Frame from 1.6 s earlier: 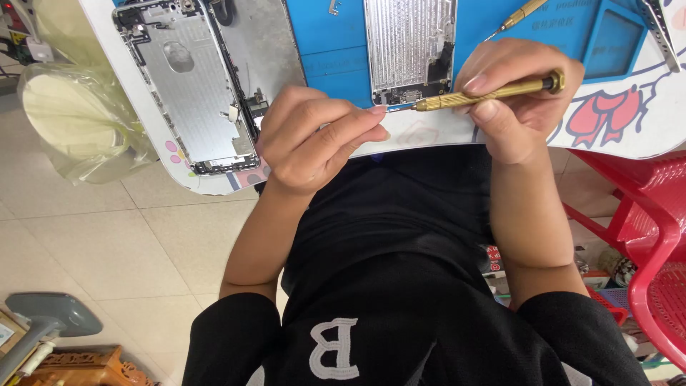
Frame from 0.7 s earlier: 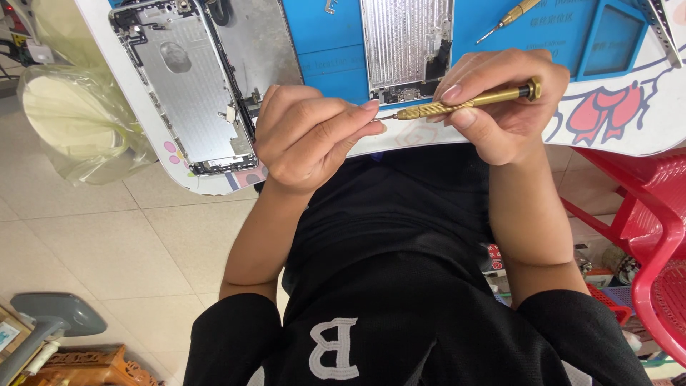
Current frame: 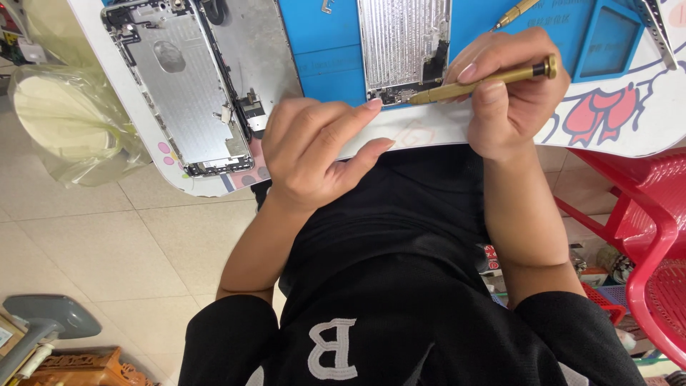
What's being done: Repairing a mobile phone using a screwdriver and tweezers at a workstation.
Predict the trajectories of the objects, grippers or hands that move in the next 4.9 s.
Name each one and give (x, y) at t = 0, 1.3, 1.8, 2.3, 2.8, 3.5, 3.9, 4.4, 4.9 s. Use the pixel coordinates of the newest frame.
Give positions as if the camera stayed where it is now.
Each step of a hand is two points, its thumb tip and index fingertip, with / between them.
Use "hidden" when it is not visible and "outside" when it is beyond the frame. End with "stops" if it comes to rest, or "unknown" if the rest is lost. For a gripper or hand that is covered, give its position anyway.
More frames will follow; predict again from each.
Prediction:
gold screwdriver with black band and round cap: (477, 86) (444, 109) (427, 111) (404, 107) (405, 109) (407, 112) (455, 80) (387, 87) (416, 75)
left hand: (394, 141)/(373, 106) (402, 131)/(406, 119) (402, 129)/(400, 123) (401, 136)/(399, 127) (401, 140)/(400, 128) (398, 141)/(396, 133) (395, 140)/(395, 131) (394, 135)/(384, 137) (405, 159)/(401, 149)
right hand: (483, 82)/(480, 66) (433, 107)/(433, 101) (395, 115)/(416, 102) (416, 122)/(459, 116) (432, 125)/(431, 111) (400, 118)/(422, 111) (467, 84)/(460, 77) (377, 89)/(383, 85) (407, 71)/(412, 72)

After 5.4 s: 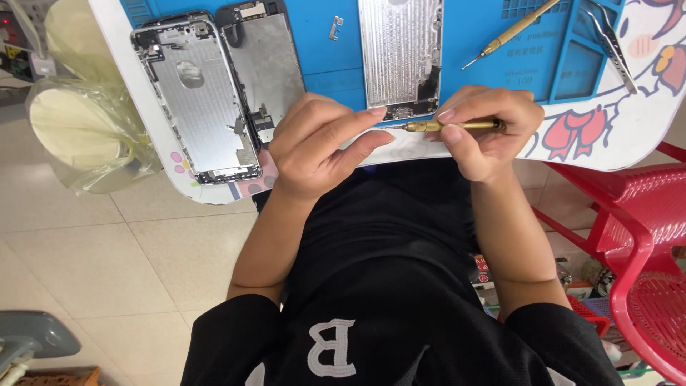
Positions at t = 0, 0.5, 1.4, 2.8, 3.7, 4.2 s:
gold screwdriver with black band and round cap: (445, 125) (447, 133) (446, 134) (448, 135) (484, 119) (484, 118)
left hand: (393, 142)/(378, 111) (394, 137)/(380, 121) (392, 143)/(375, 130) (394, 145)/(381, 135) (405, 156)/(388, 133) (408, 116)/(412, 109)
right hand: (445, 121)/(451, 114) (444, 128)/(448, 121) (446, 131)/(448, 122) (445, 128)/(452, 125) (470, 125)/(484, 111) (465, 122)/(470, 104)

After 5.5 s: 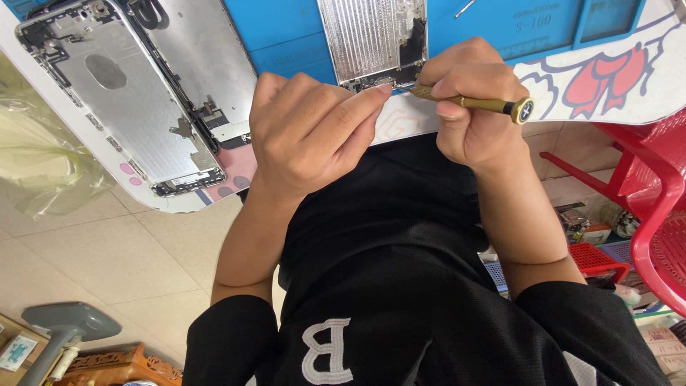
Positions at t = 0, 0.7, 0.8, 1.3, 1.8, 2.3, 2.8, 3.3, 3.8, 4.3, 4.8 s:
gold screwdriver with black band and round cap: (466, 101) (454, 112) (455, 112) (432, 114) (424, 121) (417, 109) (409, 98) (402, 86) (472, 65) (464, 99) (463, 102)
left hand: (375, 96)/(382, 89) (381, 93)/(382, 88) (376, 96)/(383, 89) (387, 106)/(390, 88) (400, 112)/(393, 97) (392, 133)/(366, 83) (370, 120)/(363, 99) (369, 119)/(362, 101) (371, 114)/(366, 93) (372, 112)/(368, 90) (380, 109)/(367, 89)
right hand: (435, 108)/(448, 81) (409, 112)/(438, 88) (404, 113)/(437, 88) (388, 107)/(432, 105) (380, 128)/(431, 115) (406, 118)/(441, 134) (413, 109)/(460, 139) (371, 112)/(396, 103) (499, 54)/(477, 56) (424, 110)/(439, 83) (420, 114)/(439, 85)

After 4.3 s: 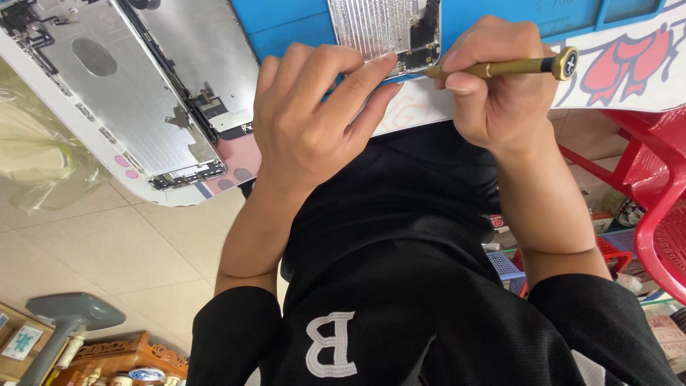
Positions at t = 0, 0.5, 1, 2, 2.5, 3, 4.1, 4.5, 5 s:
gold screwdriver with black band and round cap: (493, 69) (492, 71) (472, 102) (439, 94) (421, 89) (441, 93) (472, 83) outside outside
left hand: (390, 83)/(390, 55) (400, 80)/(389, 54) (400, 81)/(392, 54) (376, 85)/(378, 60) (379, 85)/(381, 63) (377, 85)/(382, 62) (382, 83)/(386, 64) (386, 101)/(386, 77) (364, 110)/(366, 73)
right hand: (448, 81)/(464, 52) (444, 84)/(465, 53) (410, 94)/(444, 77) (428, 97)/(434, 92) (428, 97)/(471, 98) (425, 90)/(480, 91) (438, 82)/(452, 69) outside outside

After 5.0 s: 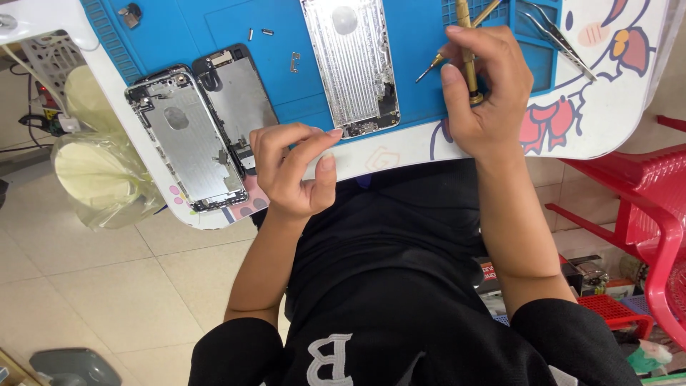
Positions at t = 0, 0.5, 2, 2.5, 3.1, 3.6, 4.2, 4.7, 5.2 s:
gold screwdriver with black band and round cap: (467, 48) (457, 41) (445, 11) (441, 30) (437, 55) (424, 78) (419, 82) (423, 88) (437, 105)
small black phone speaker module: hidden hidden hidden hidden (393, 52) (384, 113) (380, 104) stops
left hand: (333, 154)/(334, 135) (343, 156)/(345, 145) (347, 159)/(350, 143) (343, 158)/(347, 144) (345, 156)/(347, 143) (343, 155)/(347, 141) (346, 151)/(348, 140) (369, 146)/(375, 116) (374, 145)/(381, 122)
right hand: (449, 63)/(454, 37) (438, 69)/(447, 36) (436, 4)/outside unknown

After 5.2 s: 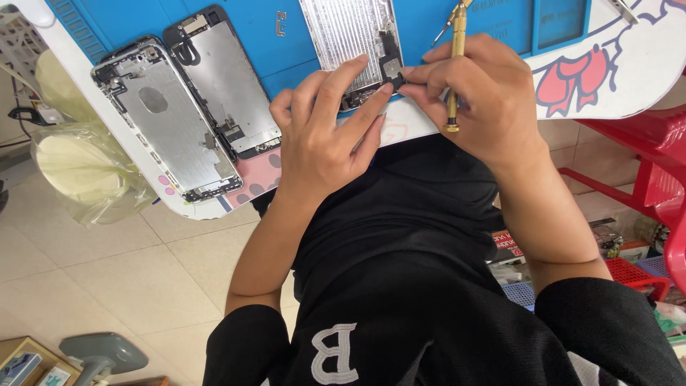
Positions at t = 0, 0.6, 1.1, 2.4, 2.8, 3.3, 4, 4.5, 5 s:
gold screwdriver with black band and round cap: (457, 59) (456, 60) (493, 83) (412, 53) (439, 74) (457, 50) (491, 25) (492, 26) (447, 97)
left hand: (382, 114)/(389, 86) (377, 115)/(389, 87) (369, 112)/(378, 90) (361, 112)/(374, 93) (362, 114)/(375, 93) (365, 115)/(380, 91) (372, 120)/(385, 92) (380, 125)/(383, 98) (387, 122)/(360, 94)
right hand: (411, 91)/(437, 89) (409, 94)/(425, 84) (495, 100)/(457, 74) (407, 81)/(416, 87) (447, 62)/(440, 64) (471, 43)/(457, 37) (491, 15)/(463, 23) (498, 23)/(464, 27) (434, 91)/(414, 91)

